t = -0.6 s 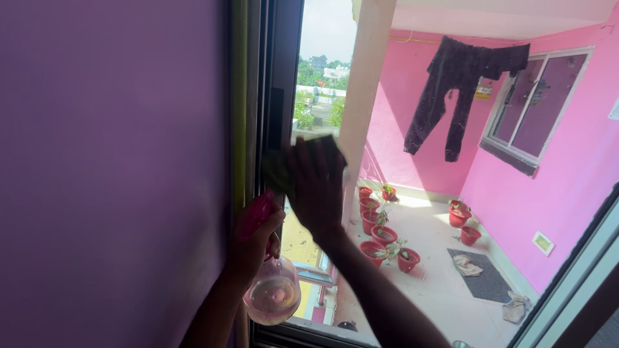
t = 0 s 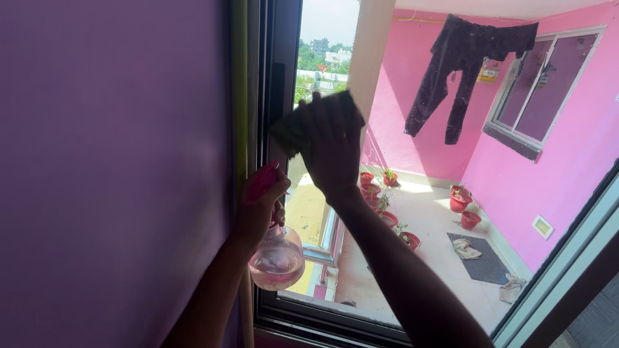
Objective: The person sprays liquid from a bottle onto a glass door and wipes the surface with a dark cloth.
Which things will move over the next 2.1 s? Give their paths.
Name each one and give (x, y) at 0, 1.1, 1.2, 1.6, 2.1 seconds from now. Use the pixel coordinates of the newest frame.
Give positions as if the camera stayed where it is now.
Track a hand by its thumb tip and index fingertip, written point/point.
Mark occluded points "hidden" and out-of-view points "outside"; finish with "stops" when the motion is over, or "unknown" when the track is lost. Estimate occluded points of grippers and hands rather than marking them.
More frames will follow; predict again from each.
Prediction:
clear spray bottle with pink trigger: (275, 242) (270, 283) (268, 290) (267, 276) (274, 285)
dark green cloth: (317, 121) (304, 192) (305, 213) (307, 168) (306, 222)
left hand: (289, 183)/(285, 182) (287, 223)/(283, 221) (287, 232)/(283, 230) (283, 221)/(279, 223) (289, 228)/(284, 229)
right hand: (302, 137)/(305, 102) (284, 206)/(287, 178) (287, 225)/(283, 199) (292, 180)/(293, 153) (288, 234)/(282, 213)

